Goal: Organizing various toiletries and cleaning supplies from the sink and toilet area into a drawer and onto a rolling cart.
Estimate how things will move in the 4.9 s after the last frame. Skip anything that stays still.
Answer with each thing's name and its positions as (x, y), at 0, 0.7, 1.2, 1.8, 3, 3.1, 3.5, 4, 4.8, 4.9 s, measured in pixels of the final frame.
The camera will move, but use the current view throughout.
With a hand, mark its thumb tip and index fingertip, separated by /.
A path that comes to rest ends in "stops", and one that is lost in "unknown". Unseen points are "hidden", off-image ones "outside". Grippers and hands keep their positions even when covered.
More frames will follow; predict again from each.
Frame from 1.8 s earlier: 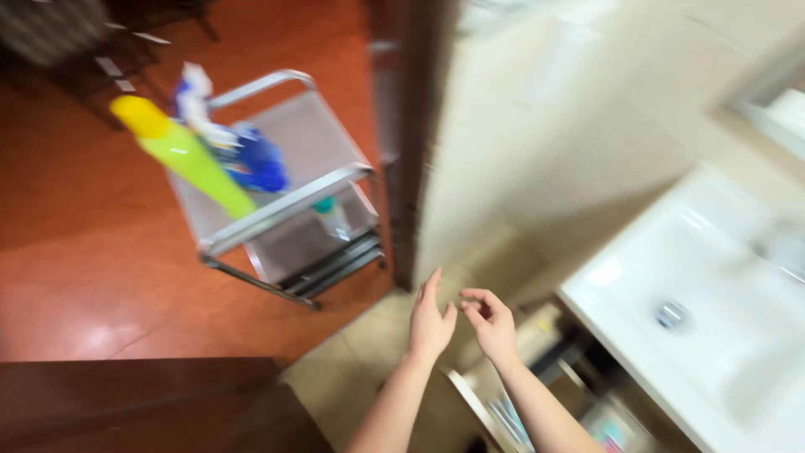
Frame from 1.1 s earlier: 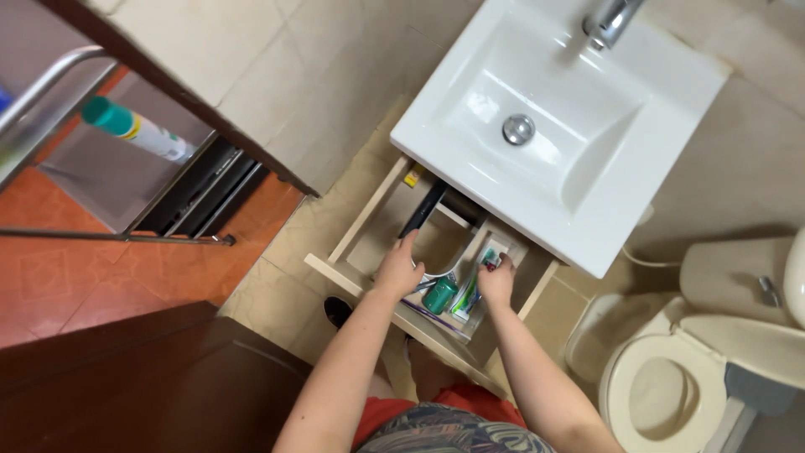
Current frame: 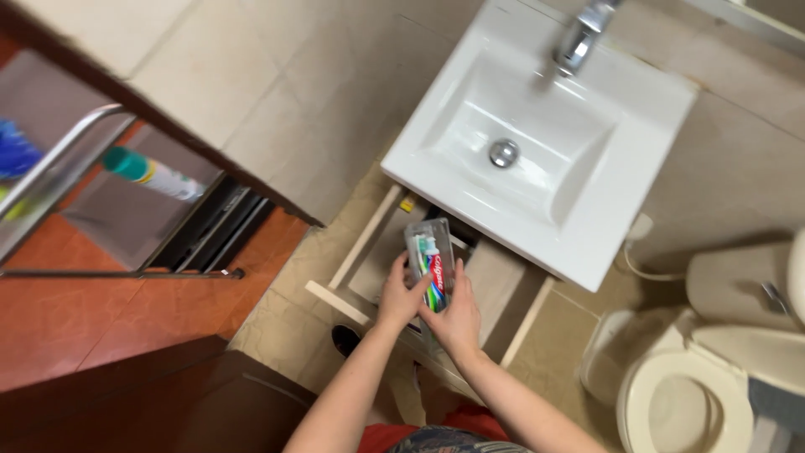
clear plastic tray with Colgate toothpaste and toothbrushes: (431, 271) (157, 236) outside (36, 111) (61, 120) stops
bunch of white brushes and purple comb: (411, 315) (411, 315) (411, 315) (411, 315) (411, 315) (411, 315) (412, 314) (398, 298) (405, 305) (406, 305)
left hand: (436, 275)/(410, 254) (142, 226)/(105, 216) outside (42, 189)/(10, 166) (351, 271)/(317, 220) (375, 287)/(347, 238) (381, 311)/(368, 268) (388, 315)/(383, 281) (383, 295)/(367, 272) (382, 298)/(369, 274)
right hand: (416, 304)/(460, 260) (207, 236)/(186, 210) outside (43, 99)/(50, 91) (331, 237)/(324, 227) (365, 255)/(358, 246) (409, 312)/(406, 304) (396, 309)/(398, 300) (427, 319)/(432, 322) (428, 318)/(432, 322)

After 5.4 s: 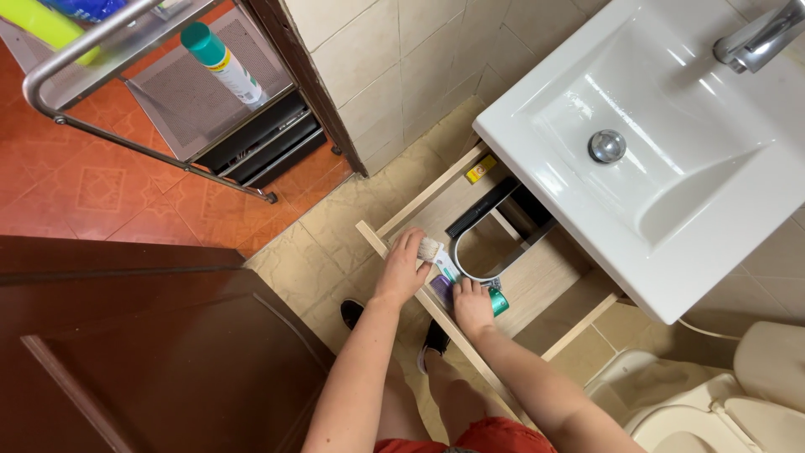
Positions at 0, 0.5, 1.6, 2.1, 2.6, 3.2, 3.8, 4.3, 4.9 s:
bunch of white brushes and purple comb: (439, 277) (439, 263) (148, 72) outside outside outside outside outside outside
yellow-green cleaner bottle: (48, 24) (48, 24) (48, 24) (48, 24) (32, 2) (21, 23) (29, 37) stops
blue detergent bag: (88, 9) (88, 9) (88, 9) (88, 9) (88, 9) outside outside outside outside
left hand: (428, 266)/(426, 236) (435, 265)/(426, 236) (159, 84)/(134, 66) outside outside outside outside outside outside
right hand: (458, 297)/(459, 290) (448, 288)/(449, 285) (119, 87)/(137, 43) outside outside outside outside outside outside

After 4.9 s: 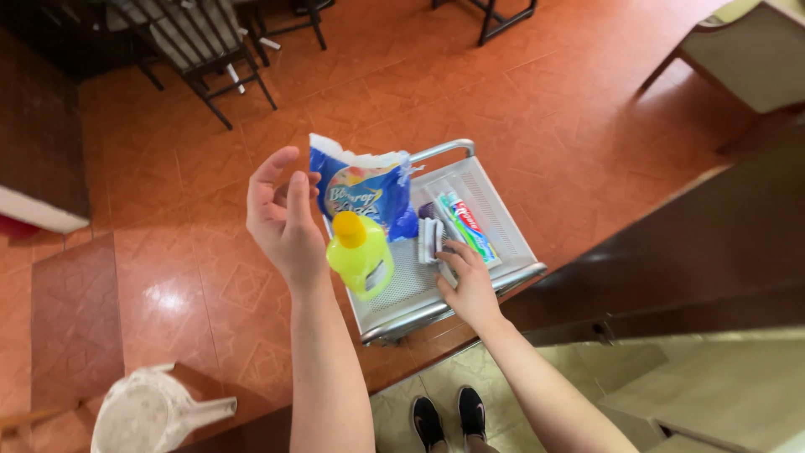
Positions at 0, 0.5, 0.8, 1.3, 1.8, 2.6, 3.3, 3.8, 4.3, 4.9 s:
left hand: (297, 172)/(289, 155) (557, 267)/(568, 260) (710, 404)/(722, 396) outside outside outside outside outside outside outside
right hand: (438, 279)/(436, 256) (536, 315)/(539, 298) (667, 415)/(673, 411) outside outside outside outside outside (697, 445)/outside (702, 451)/outside

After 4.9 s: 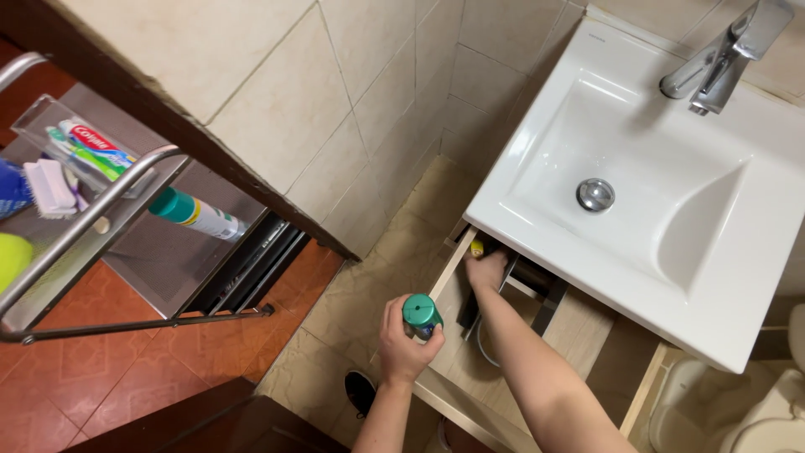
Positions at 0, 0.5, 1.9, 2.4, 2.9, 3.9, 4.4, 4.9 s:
green deodorant stick: (421, 316) (405, 317) outside outside outside (12, 235) stops
long black comb: (472, 306) (474, 343) (88, 146) stops
small yellow box: (477, 248) (467, 289) outside outside (2, 160) (14, 159) stops
left hand: (437, 328)/(413, 298) (414, 327)/(390, 299) outside outside outside (0, 247)/outside (99, 289)/(42, 261) (320, 340)/(287, 311)
right hand: (466, 250)/(496, 253) (476, 289)/(476, 286) (25, 142)/(32, 106) outside outside outside (88, 260)/(71, 245) (306, 295)/(293, 283)

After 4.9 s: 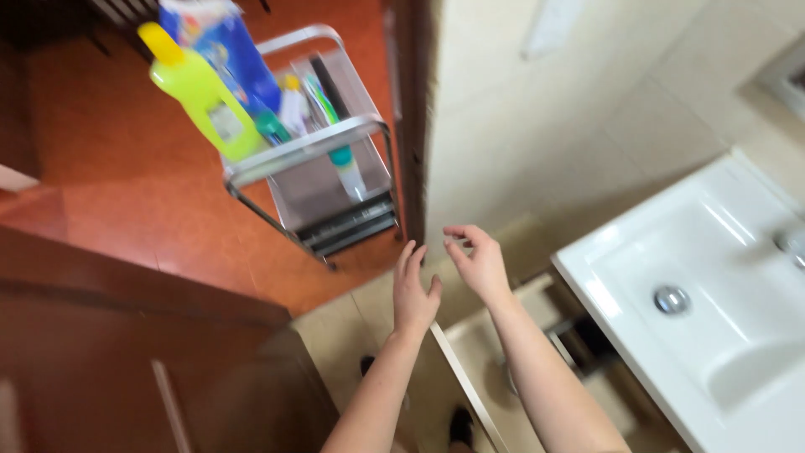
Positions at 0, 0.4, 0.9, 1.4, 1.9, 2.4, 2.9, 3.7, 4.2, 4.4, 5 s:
small white and teal tube: (500, 316) (518, 329) (534, 340) (521, 328) (431, 283) (337, 121) (310, 85) (316, 94) stops
left hand: (435, 279)/(425, 248) (490, 371)/(484, 334) (499, 396)/(503, 363) (494, 362)/(489, 343) (428, 269)/(429, 276) (336, 155)/(322, 149) (269, 133)/(268, 127) (332, 145)/(337, 140) (436, 279)/(434, 267) (459, 334)/(438, 305) (494, 357)/(460, 322)
right hand: (448, 243)/(444, 231) (526, 341)/(522, 338) (498, 361)/(501, 349) (511, 340)/(507, 332) (449, 315)/(440, 303) (356, 153)/(355, 139) (328, 114)/(321, 102) (365, 148)/(359, 136) (450, 325)/(455, 310) (456, 417)/(469, 378) (526, 411)/(521, 384)

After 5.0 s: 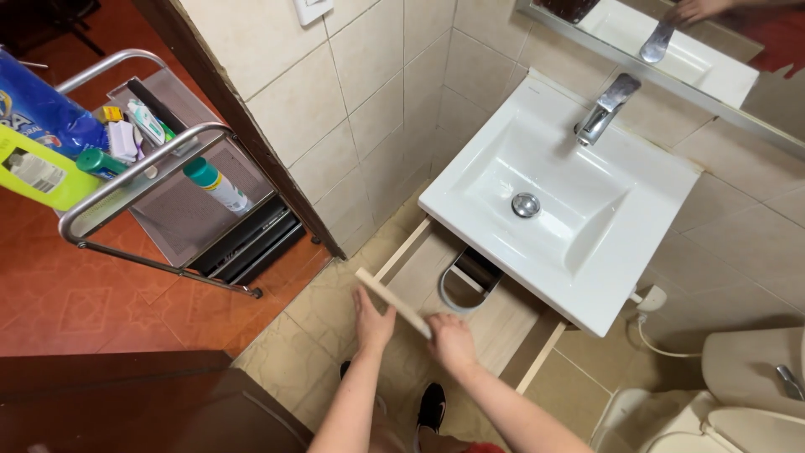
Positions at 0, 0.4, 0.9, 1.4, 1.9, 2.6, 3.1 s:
light wooden vanity drawer: (465, 308) (480, 286) (490, 282) (486, 286) (473, 271) (473, 271) hidden
left hand: (391, 304)/(355, 286) (401, 300)/(378, 281) (413, 293)/(395, 276) (419, 284)/(404, 266) (416, 282)/(396, 258) (201, 256)/(129, 244) (124, 221)/(56, 213)
right hand: (434, 339)/(423, 319) (472, 309)/(469, 288) (495, 283)/(509, 246) (497, 283)/(509, 246) (488, 281)/(507, 244) (259, 245)/(246, 221) (119, 185)/(114, 157)

